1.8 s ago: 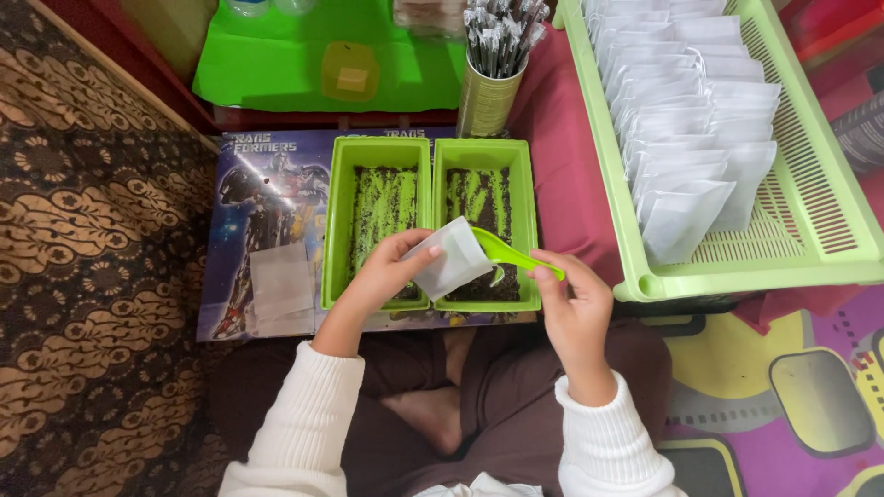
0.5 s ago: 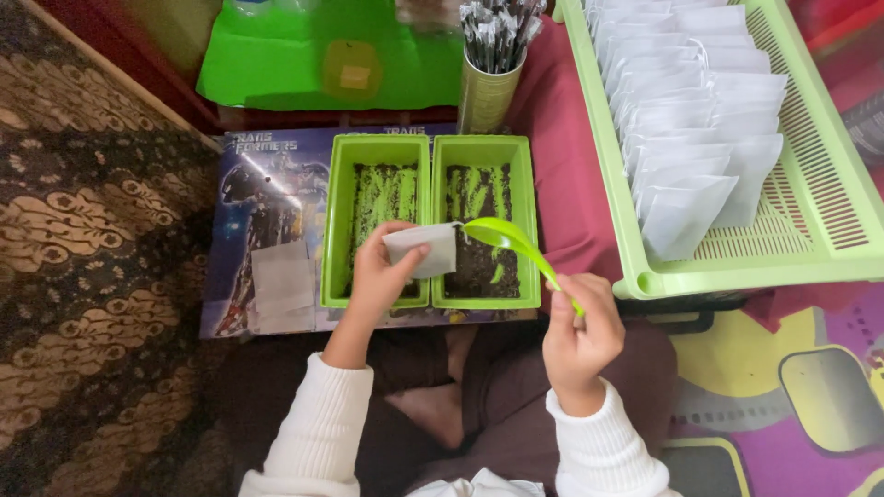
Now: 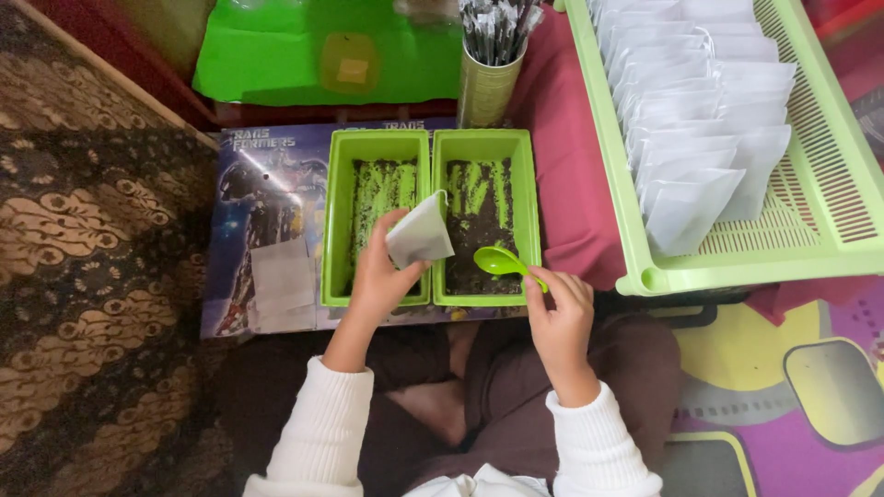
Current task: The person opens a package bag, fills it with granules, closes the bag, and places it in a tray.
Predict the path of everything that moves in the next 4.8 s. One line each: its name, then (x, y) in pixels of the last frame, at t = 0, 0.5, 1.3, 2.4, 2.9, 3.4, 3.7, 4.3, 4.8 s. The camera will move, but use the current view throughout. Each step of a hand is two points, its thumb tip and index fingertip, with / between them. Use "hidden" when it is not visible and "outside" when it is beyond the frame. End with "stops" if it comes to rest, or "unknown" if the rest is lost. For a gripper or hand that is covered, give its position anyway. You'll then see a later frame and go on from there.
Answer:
green plastic spoon: (508, 265) (493, 270) (505, 264) (508, 262) (512, 241) (487, 250) (499, 244) (491, 270) (483, 264)
white drawstring tea bag: (420, 233) (409, 234) (416, 232) (428, 255) (432, 259) (434, 262) (431, 254) (417, 244) (462, 234)
left hand: (431, 266)/(407, 208) (428, 259)/(393, 212) (440, 271)/(412, 223) (420, 247)/(421, 245) (427, 264)/(412, 261) (433, 256)/(430, 229) (411, 237)/(424, 237) (411, 231)/(404, 220) (451, 247)/(431, 217)
right hand: (527, 277)/(529, 270) (504, 288)/(505, 279) (534, 275)/(534, 263) (546, 275)/(542, 261) (581, 257)/(568, 242) (504, 286)/(505, 264) (528, 295)/(529, 276) (518, 287)/(524, 282) (487, 259)/(496, 263)

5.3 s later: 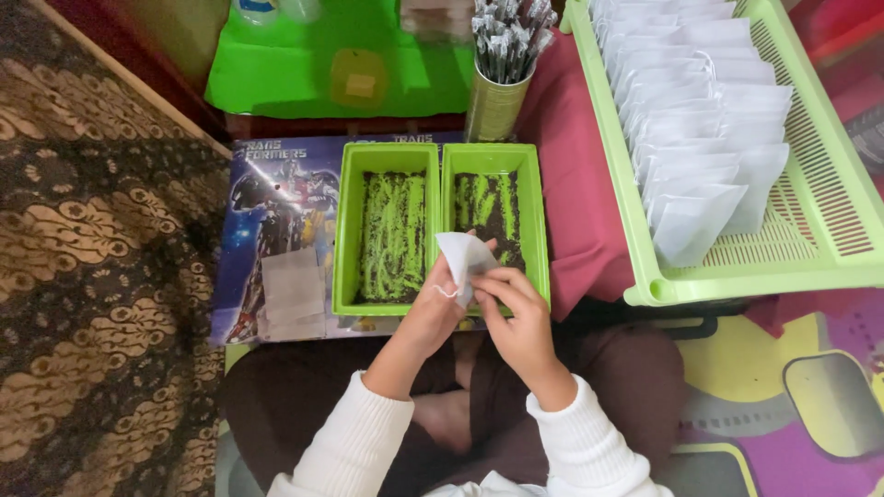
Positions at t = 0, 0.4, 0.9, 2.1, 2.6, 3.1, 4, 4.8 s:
white drawstring tea bag: (466, 261) (458, 272) (473, 284) (511, 281) (804, 206) (744, 208) (742, 218) (742, 218)
left hand: (450, 287)/(470, 233) (485, 285)/(485, 249) (476, 279)/(478, 277) (500, 305)/(489, 272) (464, 286)/(463, 273) (457, 286)/(454, 274) (454, 286)/(456, 276) (295, 316)/(297, 302)
right hand: (478, 289)/(469, 281) (490, 283)/(501, 244) (477, 296)/(478, 284) (505, 309)/(525, 291) (813, 219)/(813, 210) (755, 215)/(766, 212) (736, 236)/(723, 223) (428, 323)/(421, 303)

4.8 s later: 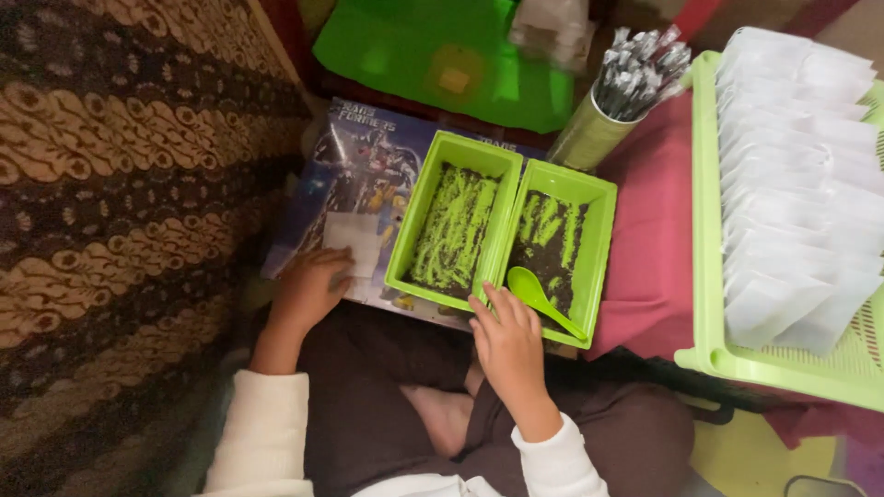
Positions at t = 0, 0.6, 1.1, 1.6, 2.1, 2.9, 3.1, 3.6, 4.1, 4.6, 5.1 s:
white drawstring tea bag: (351, 243) (351, 230) (404, 244) (452, 267) (444, 265) (476, 283) (479, 286) (480, 291) (475, 310) (492, 301) (508, 293)
left hand: (350, 273)/(354, 260) (339, 254)/(345, 248) (410, 264)/(394, 270) (452, 297)/(432, 300) (465, 302)/(447, 298) (458, 320)/(457, 310) (458, 319)/(457, 310) (457, 321)/(456, 312) (469, 319)/(489, 284) (482, 315)/(499, 272) (467, 265)/(462, 233)
right hand: (472, 319)/(471, 299) (466, 312)/(474, 302) (462, 314)/(471, 301) (440, 314)/(464, 287) (456, 299)/(459, 291) (503, 310)/(497, 301) (500, 314)/(493, 305) (498, 322)/(491, 312) (494, 314)/(477, 317) (485, 309)/(494, 294) (514, 313)/(523, 287)

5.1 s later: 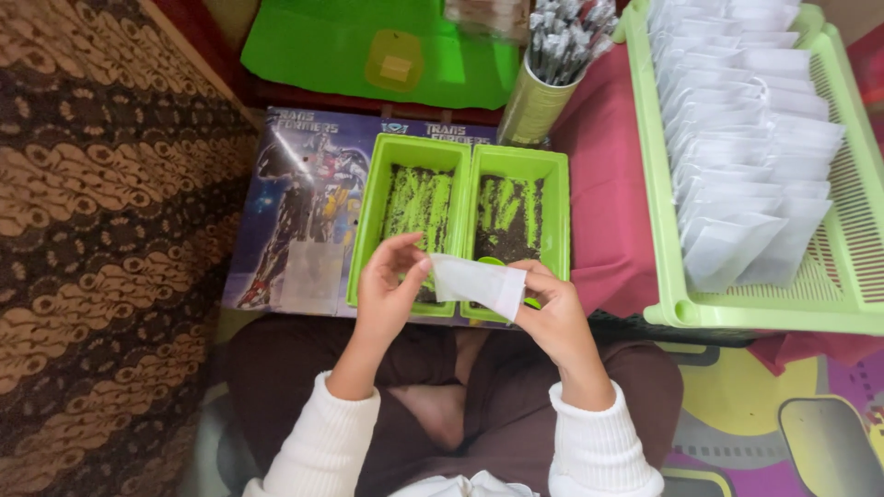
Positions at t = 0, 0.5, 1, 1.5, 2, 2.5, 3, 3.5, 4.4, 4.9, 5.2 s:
green plastic spoon: (500, 275) (500, 275) (500, 275) (500, 275) (520, 269) (539, 263) (539, 284) (552, 299) (547, 296) stops
white drawstring tea bag: (478, 284) (556, 308) (649, 338) (625, 314) (564, 242) (539, 233) (541, 252) (526, 278) (548, 283) (559, 285) (553, 274)
left hand: (431, 264)/(420, 233) (556, 312)/(579, 276) (636, 342)/(665, 300) (630, 320)/(647, 279) (587, 254)/(569, 215) (561, 242)/(540, 207) (525, 242)/(521, 215) (528, 285)/(550, 273) (559, 292)/(565, 279) (561, 286)/(564, 272) (543, 273)/(556, 258)
right hand: (487, 305)/(492, 276) (568, 315)/(568, 311) (701, 362)/(682, 349) (680, 352)/(684, 345) (520, 301)/(526, 300) (539, 282)/(540, 275) (541, 292)/(541, 286) (539, 295)/(537, 287) (569, 293)/(566, 283) (578, 296)/(570, 298) (571, 304)/(565, 301)

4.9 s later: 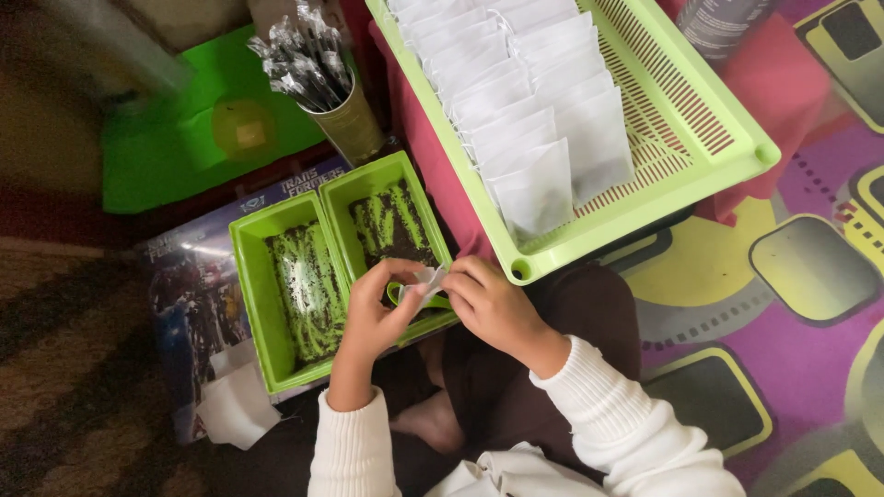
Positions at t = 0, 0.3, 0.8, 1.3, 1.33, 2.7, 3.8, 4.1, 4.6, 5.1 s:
green plastic spoon: (417, 297) (417, 297) hidden hidden hidden (422, 292) (391, 305) (395, 303) (422, 287) (441, 283)
white drawstring tea bag: (425, 283) (418, 274) (416, 267) (420, 275) (420, 276) (324, 325) (350, 315) (349, 314) (348, 312) (370, 307)
left hand: (428, 282)/(423, 269) (409, 278)/(409, 260) (441, 294)/(453, 292) (387, 282)/(365, 249) (389, 283)/(366, 246) (368, 324)/(319, 294) (380, 324)/(348, 287) (381, 324)/(347, 286) (381, 322)/(346, 284) (386, 328)/(364, 271)
right hand: (449, 283)/(441, 289) (450, 291)/(442, 292) (452, 285)/(449, 291) (444, 283)/(431, 285) (445, 283)/(431, 285) (461, 304)/(458, 294) (404, 317)/(398, 311) (413, 307)/(404, 305) (452, 277)/(441, 272) (484, 266)/(473, 259)

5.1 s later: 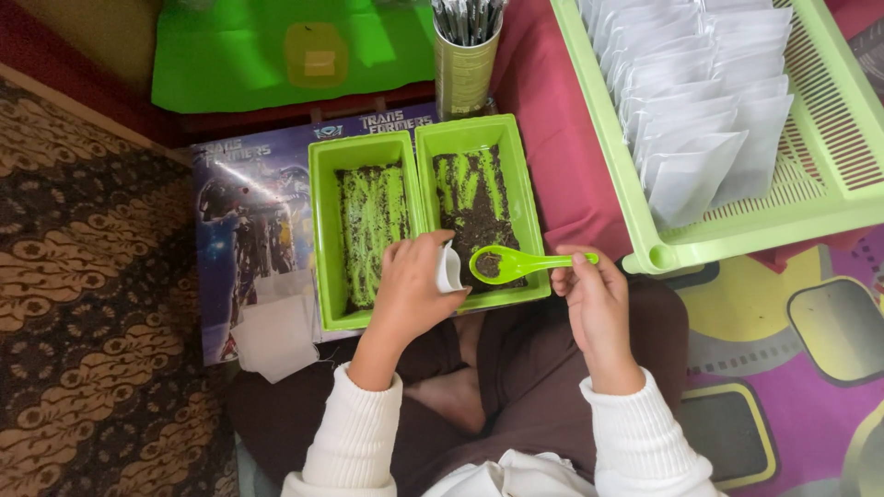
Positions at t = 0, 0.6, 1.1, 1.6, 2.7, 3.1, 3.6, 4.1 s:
green plastic spoon: (522, 264) (510, 266) (496, 260) (488, 265) (506, 271) (528, 259) (519, 266) (507, 269)
white drawstring tea bag: (449, 271) (452, 279) (438, 273) (449, 268) (403, 280) (421, 276) (430, 279) (428, 282)
left hand: (460, 296)/(451, 232) (474, 310)/(450, 229) (441, 263)/(421, 245) (461, 288)/(435, 227) (428, 287)/(413, 256) (435, 286)/(419, 256) (440, 292)/(429, 258) (441, 296)/(423, 256)
right hand: (575, 256)/(561, 246) (548, 262)/(536, 253) (530, 261)/(522, 253) (512, 274)/(506, 262) (522, 282)/(512, 275) (540, 275)/(533, 270) (537, 274)/(531, 270) (525, 265)/(520, 263)

